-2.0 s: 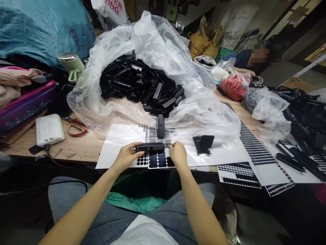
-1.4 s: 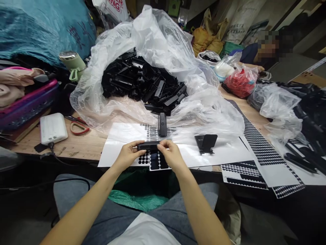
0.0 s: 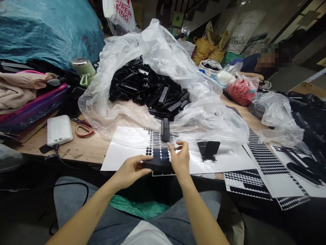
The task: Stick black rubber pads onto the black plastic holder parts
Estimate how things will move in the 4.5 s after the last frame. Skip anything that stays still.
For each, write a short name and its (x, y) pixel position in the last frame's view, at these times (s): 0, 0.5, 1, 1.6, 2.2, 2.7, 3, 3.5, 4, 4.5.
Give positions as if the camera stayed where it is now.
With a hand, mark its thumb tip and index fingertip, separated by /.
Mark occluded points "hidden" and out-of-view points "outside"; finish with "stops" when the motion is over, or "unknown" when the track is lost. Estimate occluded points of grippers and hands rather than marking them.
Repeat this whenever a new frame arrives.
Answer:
black plastic holder part: (166, 129) (164, 129) (150, 149) (147, 150) (153, 149) (147, 151) (146, 151) (146, 152) (146, 152) (154, 189)
left hand: (151, 167)/(153, 154) (169, 133)/(171, 115) (149, 153)/(146, 145) (149, 155)/(147, 147) (149, 154)/(147, 146) (149, 155)/(147, 147) (149, 156)/(147, 147) (149, 156)/(147, 148) (149, 156)/(146, 148) (150, 194)/(155, 186)
right hand: (169, 144)/(175, 143) (145, 162)/(143, 161) (158, 152)/(157, 155) (160, 149)/(160, 149) (175, 151)/(175, 151) (153, 150)/(153, 153) (151, 151)/(151, 153) (151, 151)/(150, 154) (151, 150)/(151, 153) (170, 181)/(175, 174)

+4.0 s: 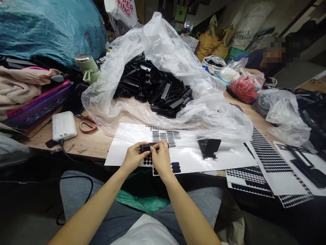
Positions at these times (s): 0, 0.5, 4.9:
black plastic holder part: (148, 148) (156, 184) hidden
left hand: (150, 151)/(148, 144) (151, 188)/(157, 180) (108, 105)/(104, 100)
right hand: (153, 146)/(153, 148) (172, 176)/(176, 169) (181, 151)/(181, 140)

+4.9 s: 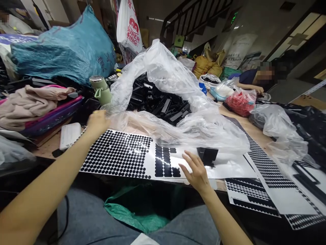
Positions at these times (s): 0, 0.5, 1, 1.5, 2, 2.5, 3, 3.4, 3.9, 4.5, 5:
black plastic holder part: hidden hidden hidden hidden hidden (147, 151) (146, 154) (142, 152) (150, 157) (154, 157) (157, 159)
full sheet of round black pads: (116, 154) (105, 151) stops
bunch of black plastic holder parts: hidden hidden hidden (160, 106) (152, 119) stops
left hand: (115, 118)/(112, 113) (153, 134)/(153, 136) (162, 123)/(161, 121) (149, 98)/(145, 96) (141, 108)/(139, 103) (144, 146)/(142, 142) (142, 157)/(141, 149) (141, 150)/(137, 145) (154, 160)/(153, 154) (154, 160)/(153, 153) (156, 161)/(156, 155)
right hand: (181, 163)/(180, 152) (173, 141)/(167, 140) (173, 116)/(174, 116) unknown

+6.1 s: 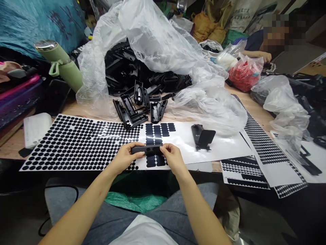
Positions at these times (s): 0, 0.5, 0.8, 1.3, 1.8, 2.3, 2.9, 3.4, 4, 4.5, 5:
black plastic holder part: hidden hidden hidden (135, 117) (116, 122) (142, 148) (148, 147) (147, 148) (141, 150) (142, 150) (145, 151)
left hand: (144, 152)/(145, 145) (144, 152)/(144, 145) (143, 152)/(143, 145) (132, 127)/(136, 120) (114, 124)/(114, 120) (142, 150)/(140, 142) (143, 151)/(141, 143) (144, 152)/(141, 143) (143, 155)/(142, 144) (143, 154)/(142, 144) (142, 157)/(141, 147)
right hand: (161, 146)/(162, 149) (161, 146)/(162, 148) (161, 146)/(163, 147) (145, 188)/(146, 176) (136, 161)/(133, 162) (153, 144)/(153, 147) (170, 130)/(171, 130) (174, 130)/(174, 130) (146, 149)/(145, 152) (147, 150)/(145, 153) (146, 151)/(153, 144)

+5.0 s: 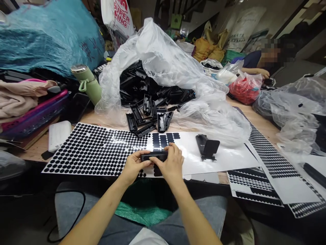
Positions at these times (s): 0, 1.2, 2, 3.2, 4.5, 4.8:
black plastic holder part: (131, 122) (147, 158) (153, 159) (151, 159) hidden hidden
left hand: (152, 162)/(150, 153) (149, 150)/(149, 152) (152, 152)/(152, 154) (152, 164)/(154, 153) (152, 159)/(155, 144) (142, 132)/(142, 132)
right hand: (155, 157)/(162, 151) (157, 158)/(157, 162) (175, 138)/(178, 138) (157, 157)/(157, 161) (169, 153)/(172, 152) (141, 160)/(141, 162)

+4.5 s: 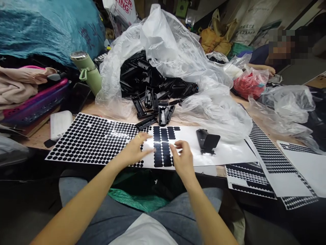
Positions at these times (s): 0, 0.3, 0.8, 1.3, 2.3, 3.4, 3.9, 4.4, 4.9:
black plastic holder part: (146, 123) (145, 122) (139, 150) (140, 153) (156, 151) (157, 151) (157, 156) hidden hidden
black plastic holder part: (139, 108) (139, 108) (139, 108) (139, 108) (139, 108) (139, 108) (139, 108) (137, 103) (128, 128)
left hand: (153, 151)/(155, 137) (143, 125)/(143, 125) (136, 141)/(138, 142) (139, 144)/(141, 145) (155, 151)/(153, 145) (155, 152)/(154, 145) (153, 156)/(155, 148) (148, 113)/(149, 112) (130, 122)/(131, 126)
right hand: (170, 145)/(172, 145) (142, 152)/(142, 154) (149, 147)/(149, 150) (147, 149)/(147, 152) (179, 131)/(179, 134) (169, 148)/(169, 152) (167, 153)/(168, 149) (159, 182)/(161, 174) (147, 140)/(146, 141)

